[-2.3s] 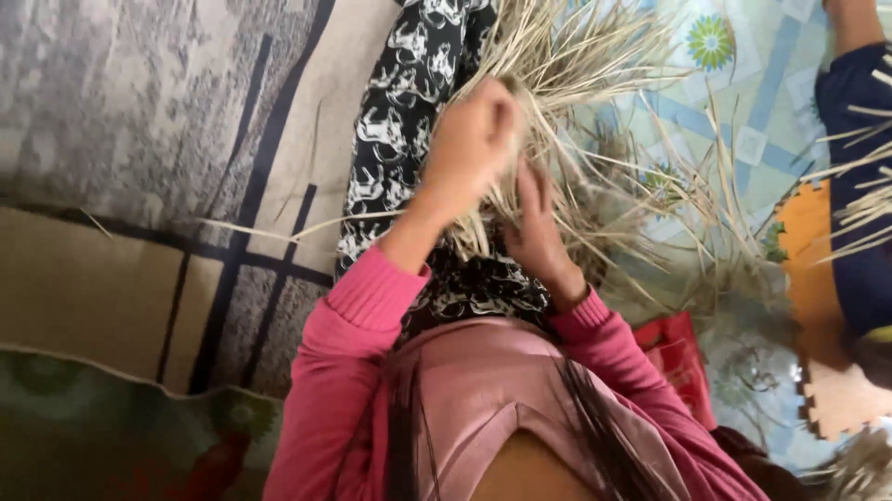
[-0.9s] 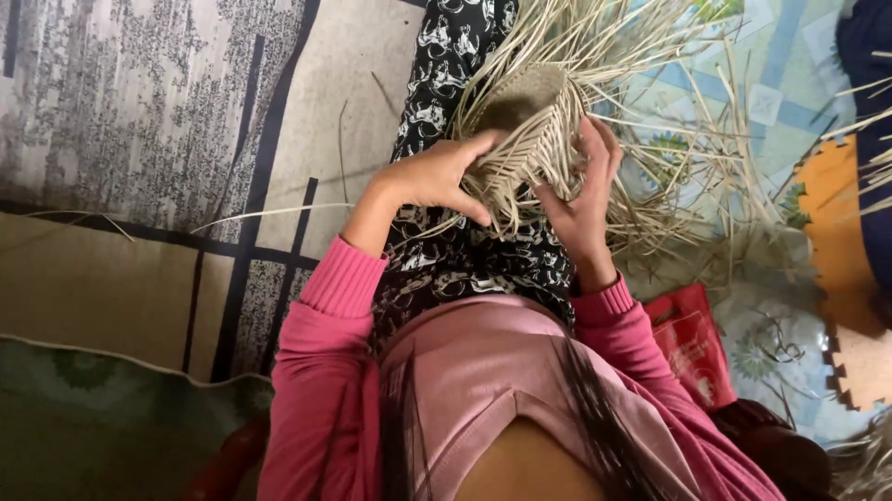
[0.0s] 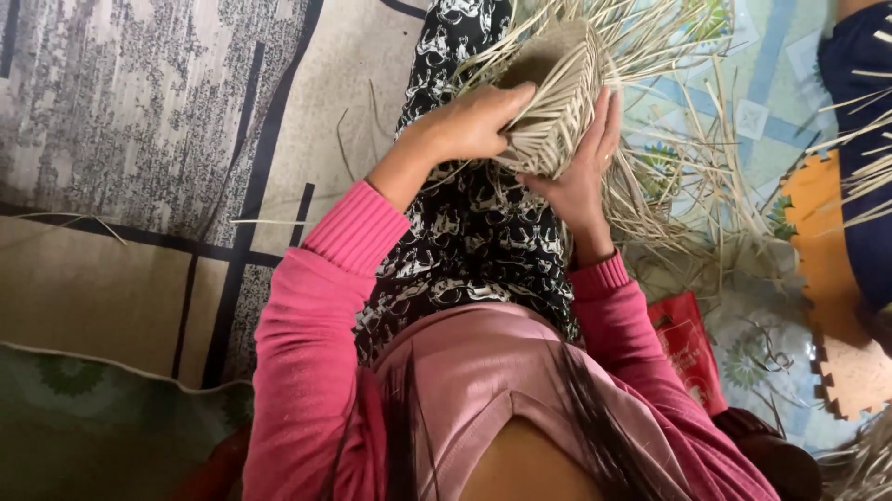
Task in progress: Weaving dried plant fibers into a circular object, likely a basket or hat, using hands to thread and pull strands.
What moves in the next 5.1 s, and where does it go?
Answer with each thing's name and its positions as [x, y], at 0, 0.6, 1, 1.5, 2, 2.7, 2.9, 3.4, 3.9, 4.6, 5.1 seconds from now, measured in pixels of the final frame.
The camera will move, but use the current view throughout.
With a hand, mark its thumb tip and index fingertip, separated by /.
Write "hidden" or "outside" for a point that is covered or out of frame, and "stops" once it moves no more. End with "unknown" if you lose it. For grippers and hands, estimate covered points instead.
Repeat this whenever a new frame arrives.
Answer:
partly woven straw basket with loose strands: [551, 100] [581, 30] outside [506, 127] [527, 152] [514, 168] [521, 169] [526, 181] [509, 168] [500, 165] [492, 161]
left hand: [497, 137]/[517, 119] [509, 70]/[547, 8] [528, 26]/outside [430, 164]/[469, 139] [431, 157]/[457, 141] [378, 122]/[366, 110] [317, 13]/[321, 23] outside [322, 75]/[321, 109] [477, 164]/[479, 161] [503, 172]/[490, 176]
right hand: [520, 178]/[606, 95] [590, 95]/[593, 71] [612, 39]/outside [515, 210]/[532, 185] [576, 226]/[571, 214] [579, 264]/[561, 244] [577, 258]/[567, 253] [573, 277]/[560, 260] [603, 294]/[586, 246] [504, 158]/[494, 161] [504, 150]/[497, 156]

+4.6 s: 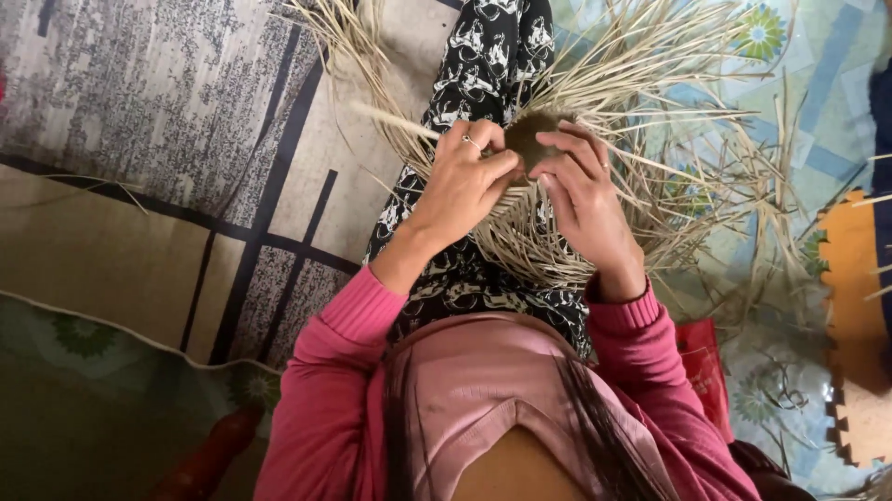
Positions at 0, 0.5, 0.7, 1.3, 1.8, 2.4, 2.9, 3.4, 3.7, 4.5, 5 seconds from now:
left hand: [513, 170]/[516, 168] [539, 181]/[526, 183] [547, 184]/[542, 187] [548, 179]/[544, 185] [529, 175]/[537, 173] [526, 163]/[524, 171] [531, 179]/[520, 181] [516, 190]/[517, 199] [512, 188]/[524, 182] [547, 184]/[541, 197] [555, 189]/[554, 194]
right hand: [543, 167]/[533, 170] [544, 159]/[536, 165] [543, 153]/[548, 168] [556, 130]/[564, 150] [529, 215]/[530, 219] [689, 253]/[690, 260] [680, 236]/[714, 211] [510, 194]/[508, 166] [516, 204]/[518, 177] [545, 179]/[544, 154] [548, 156]/[566, 164]

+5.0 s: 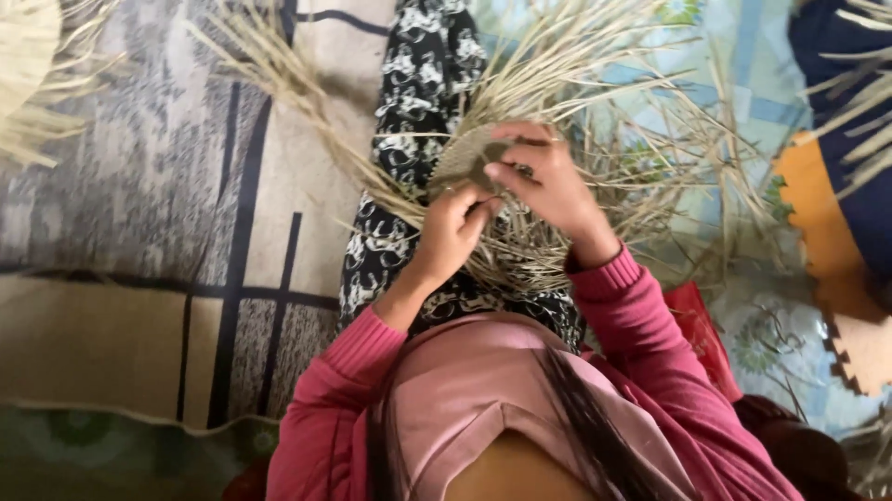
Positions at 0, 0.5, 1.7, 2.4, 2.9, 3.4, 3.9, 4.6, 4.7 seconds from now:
left hand: [497, 199]/[498, 204] [493, 193]/[496, 196] [486, 195]/[485, 198] [463, 198]/[464, 200] [488, 211]/[487, 209] [484, 207]/[495, 209] [486, 200]/[487, 209] [484, 188]/[485, 194] [474, 177]/[479, 185]
right hand: [484, 168]/[504, 172] [496, 160]/[509, 173] [615, 261]/[626, 279] [487, 205]/[480, 182] [495, 193]/[489, 191] [486, 179]/[503, 196] [486, 216]/[495, 218] [538, 224]/[534, 222] [625, 223]/[607, 208]

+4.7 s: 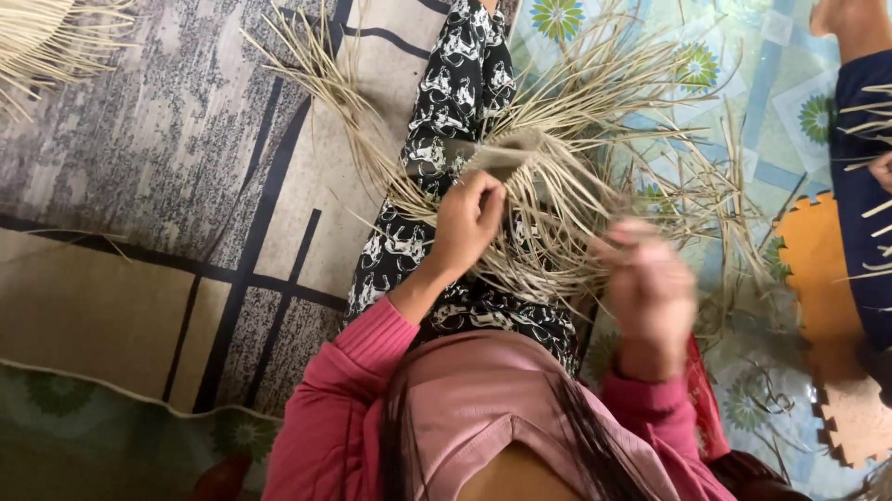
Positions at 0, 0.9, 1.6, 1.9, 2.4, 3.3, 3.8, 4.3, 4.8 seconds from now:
partly woven straw basket with loose strands: [507, 181] [516, 187] [508, 190] [507, 186] [507, 183] [509, 181] [507, 190] [488, 178] [510, 185]
left hand: [505, 189]/[508, 197] [498, 206]/[503, 205] [515, 217]/[517, 219] [506, 209]/[516, 211] [509, 201]/[509, 207] [512, 208]/[520, 203] [517, 214]/[518, 219] [492, 168]/[499, 173] [497, 200]/[508, 206]
right hand: [648, 247]/[635, 229] [526, 198]/[523, 185] [520, 189]/[539, 203] [527, 193]/[538, 212] [522, 238]/[520, 238] [541, 221]/[523, 232] [524, 224]/[531, 235] [589, 282]/[588, 279] [546, 234]/[545, 226]

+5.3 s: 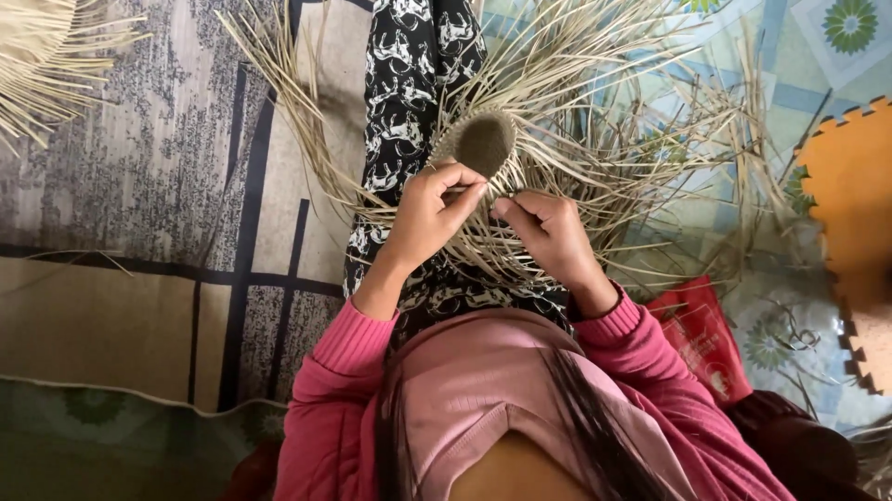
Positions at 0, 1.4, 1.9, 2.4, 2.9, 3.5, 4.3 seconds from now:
left hand: [485, 186]/[490, 189] [473, 181]/[478, 187] [457, 187]/[460, 180] [491, 197]/[488, 205] [467, 185]/[478, 193] [469, 179]/[480, 190] [479, 182]/[478, 193]
right hand: [499, 205]/[503, 217] [663, 238]/[676, 188] [496, 163]/[486, 152] [468, 165]/[493, 175] [484, 155]/[478, 137] [547, 219]/[542, 213] [595, 241]/[596, 240]

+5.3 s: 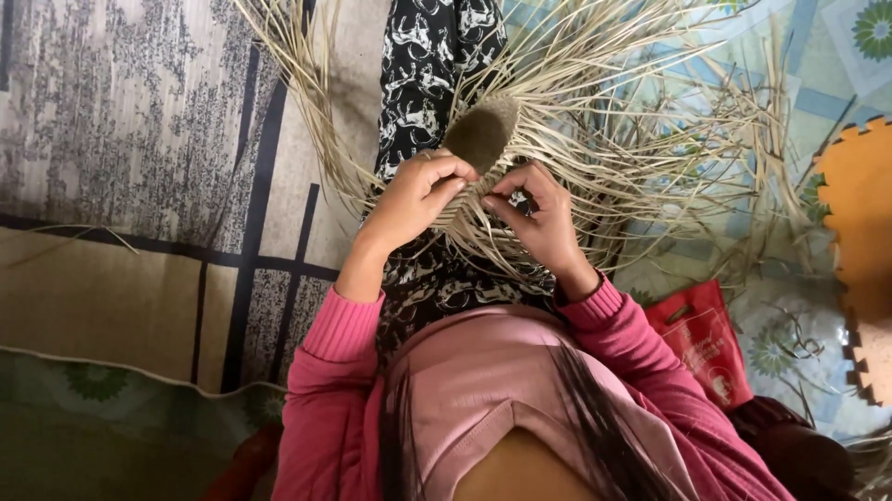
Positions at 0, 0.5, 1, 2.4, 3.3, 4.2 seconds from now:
partly woven straw basket with loose strands: [478, 156] [478, 154] [480, 151] [478, 144] [484, 147] [517, 151]
left hand: [462, 183]/[473, 184] [483, 179]/[474, 201] [498, 188]/[496, 192] [480, 175]/[485, 180] [487, 181]/[494, 186] [509, 179]/[503, 195]
right hand: [483, 199]/[496, 191] [487, 198]/[499, 191] [477, 153]/[511, 159] [803, 186]/[786, 178] [563, 262]/[546, 262] [656, 282]/[677, 279]

